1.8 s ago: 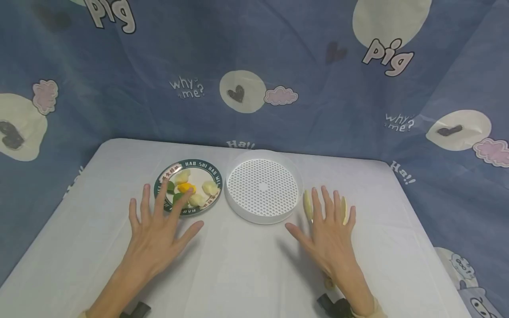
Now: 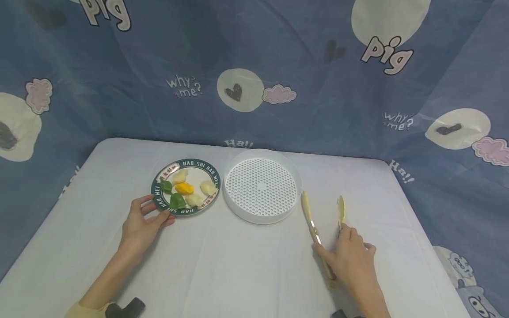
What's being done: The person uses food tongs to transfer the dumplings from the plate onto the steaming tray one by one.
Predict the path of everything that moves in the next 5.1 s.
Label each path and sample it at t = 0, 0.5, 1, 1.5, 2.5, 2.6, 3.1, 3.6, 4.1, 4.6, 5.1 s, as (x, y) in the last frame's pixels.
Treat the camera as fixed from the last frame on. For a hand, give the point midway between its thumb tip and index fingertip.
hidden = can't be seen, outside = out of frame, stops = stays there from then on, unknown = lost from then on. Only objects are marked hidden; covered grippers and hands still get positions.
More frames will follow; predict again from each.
yellow-tipped metal tongs: (328, 237) (333, 238) (333, 238) (339, 234) (314, 215) (309, 214) (284, 215) (257, 217) (234, 220) (221, 220) (224, 215)
right hand: (321, 237) (328, 238) (323, 244) (330, 238) (304, 217) (300, 216) (275, 216) (248, 217) (228, 226) (217, 228) (219, 220)

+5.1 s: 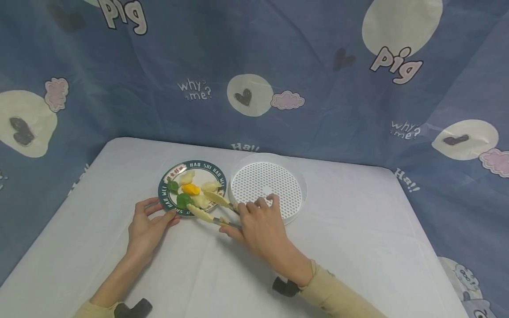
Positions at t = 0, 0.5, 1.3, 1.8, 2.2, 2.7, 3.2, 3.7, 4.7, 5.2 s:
yellow-tipped metal tongs: (231, 217) (229, 214) (233, 213) (237, 211) (259, 198) (269, 196) (269, 196) (249, 203) (217, 212) (211, 211)
white dumpling: (200, 201) (200, 201) (201, 197) (204, 193) (228, 178) (241, 177) (258, 185) stops
right hand: (226, 221) (224, 217) (227, 215) (231, 214) (251, 203) (262, 202) (261, 204) (243, 211) (212, 217) (205, 212)

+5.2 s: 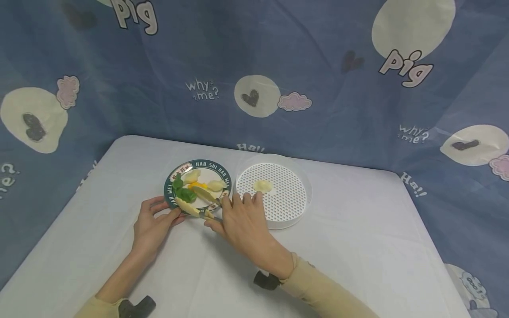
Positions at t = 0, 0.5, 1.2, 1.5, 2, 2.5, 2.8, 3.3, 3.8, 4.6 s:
yellow-tipped metal tongs: (216, 210) (214, 209) (211, 210) (212, 210) (215, 209) (223, 207) (235, 203) (261, 194) (271, 194) (274, 195)
green dumpling: (186, 195) (186, 195) (187, 195) (187, 195) (189, 194) (198, 190) (212, 185) (239, 174) (249, 173) (252, 178)
right hand: (211, 211) (208, 212) (206, 214) (206, 214) (208, 213) (217, 211) (230, 207) (254, 200) (264, 200) (267, 202)

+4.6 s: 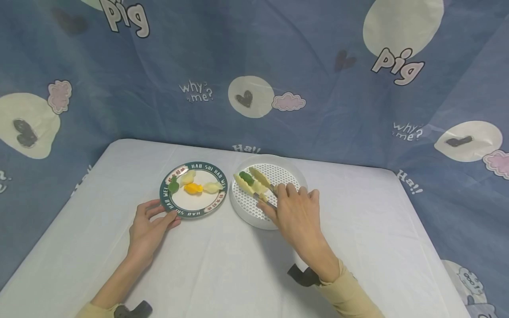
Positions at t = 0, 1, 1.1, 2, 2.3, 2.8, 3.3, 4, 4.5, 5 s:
yellow-tipped metal tongs: (270, 195) (249, 197) (246, 197) (222, 205) (217, 203) stops
green dumpling: (247, 178) (238, 188) stops
right hand: (263, 202) (243, 206) (240, 205) (215, 206) (211, 207) (205, 203) (205, 200) (208, 201) stops

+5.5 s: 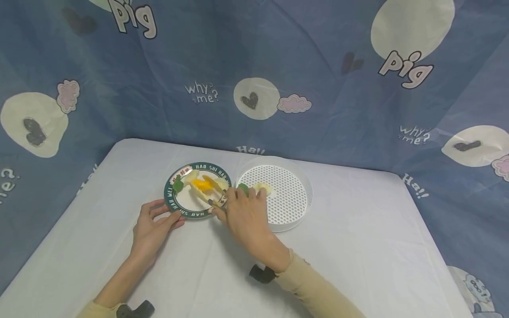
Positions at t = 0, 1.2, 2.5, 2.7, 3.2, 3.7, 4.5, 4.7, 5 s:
yellow-tipped metal tongs: (222, 201) (223, 210) (229, 204) (238, 195) (261, 186) (270, 184) (266, 187) (259, 190) (249, 192)
orange dumpling: (204, 185) (199, 201) (207, 189) (218, 179) (244, 169) (252, 167) (252, 178) stops
right hand: (217, 203) (217, 212) (222, 207) (232, 202) (254, 192) (263, 191) (258, 194) (252, 195) (243, 196)

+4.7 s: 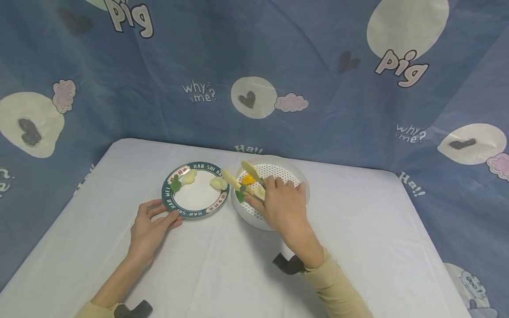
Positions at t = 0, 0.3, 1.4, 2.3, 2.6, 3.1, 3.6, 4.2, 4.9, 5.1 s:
yellow-tipped metal tongs: (257, 189) (247, 191) (226, 196) (224, 202) (223, 202) (226, 197) (238, 189) (268, 180) (279, 178) (279, 179)
white dumpling: (219, 184) (219, 184) (219, 184) (210, 190) (210, 190) (212, 185) (222, 177) (253, 165) (265, 163) (265, 164)
right hand: (250, 194) (240, 196) (219, 200) (217, 203) (218, 205) (222, 201) (232, 195) (261, 186) (272, 185) (272, 186)

